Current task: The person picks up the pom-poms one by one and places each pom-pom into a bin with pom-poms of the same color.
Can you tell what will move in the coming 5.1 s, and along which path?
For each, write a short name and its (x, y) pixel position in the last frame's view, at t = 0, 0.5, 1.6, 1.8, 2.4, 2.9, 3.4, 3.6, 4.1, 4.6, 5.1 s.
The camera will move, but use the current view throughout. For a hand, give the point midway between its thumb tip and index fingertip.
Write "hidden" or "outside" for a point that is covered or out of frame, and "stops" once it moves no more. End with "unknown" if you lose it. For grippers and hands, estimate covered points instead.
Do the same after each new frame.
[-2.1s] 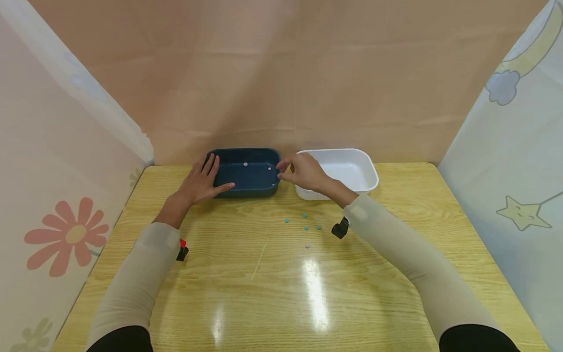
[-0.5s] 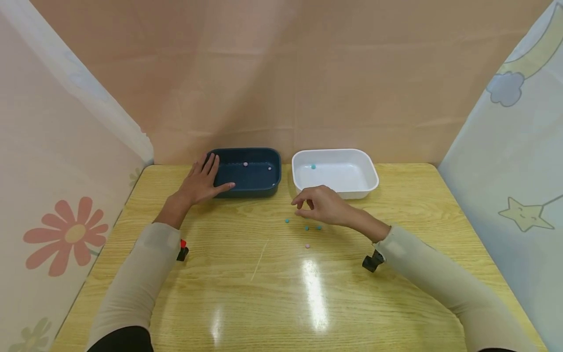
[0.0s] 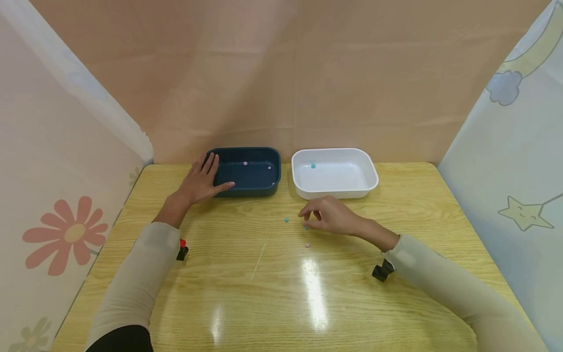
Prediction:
small pink pom-pom: (307, 245) (307, 245) (306, 244) (306, 245) (306, 243) (305, 239) (304, 230) (302, 224) (297, 215) (292, 203) (285, 189)
right hand: (306, 223) (310, 233) (308, 247) (308, 247) (308, 248) (308, 242) (308, 233) (307, 227) (300, 217) (294, 204) (289, 190)

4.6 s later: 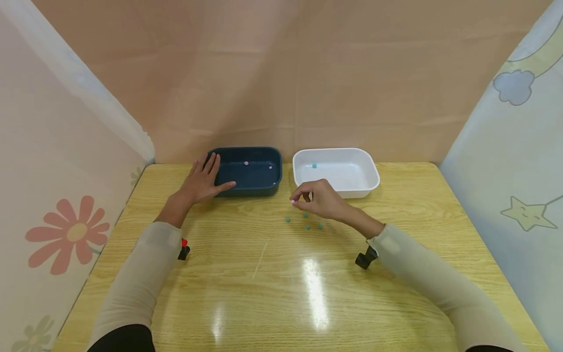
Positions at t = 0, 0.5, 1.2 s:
small pink pom-pom: (293, 202) (286, 189) hidden
right hand: (296, 204) (290, 190) unknown

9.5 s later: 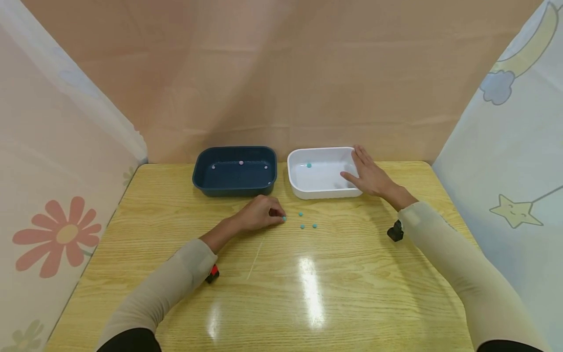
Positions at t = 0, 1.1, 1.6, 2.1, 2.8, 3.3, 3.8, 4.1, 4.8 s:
small blue pom-pom: (284, 218) (297, 190) (297, 175) (297, 166) (296, 160) (296, 160) (293, 175) stops
left hand: (288, 221) (302, 192) (301, 176) (302, 166) (302, 160) (302, 160) (302, 159) (300, 160) (300, 169)

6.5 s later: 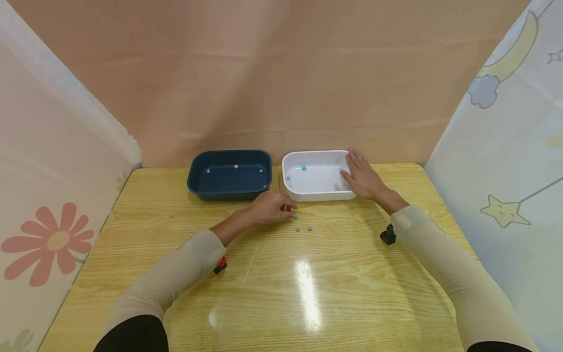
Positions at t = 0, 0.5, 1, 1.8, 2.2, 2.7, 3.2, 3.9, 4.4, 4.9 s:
small blue pom-pom: (296, 217) (297, 217) (297, 217) (297, 214) (300, 209) (300, 189) (297, 175) (298, 164) (294, 161) (309, 179)
left hand: (299, 216) (301, 220) (301, 220) (302, 218) (305, 213) (305, 192) (302, 177) (303, 164) (299, 160) (299, 160)

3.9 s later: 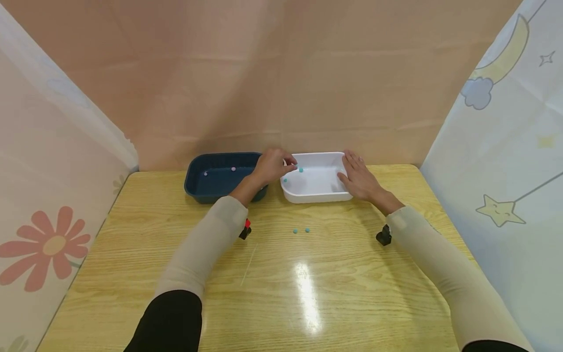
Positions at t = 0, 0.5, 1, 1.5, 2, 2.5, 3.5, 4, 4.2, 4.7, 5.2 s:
small blue pom-pom: (296, 166) (291, 163) (306, 181) stops
left hand: (301, 166) (297, 162) (296, 162) (298, 163) (301, 169) (301, 181) (299, 225) (300, 235) stops

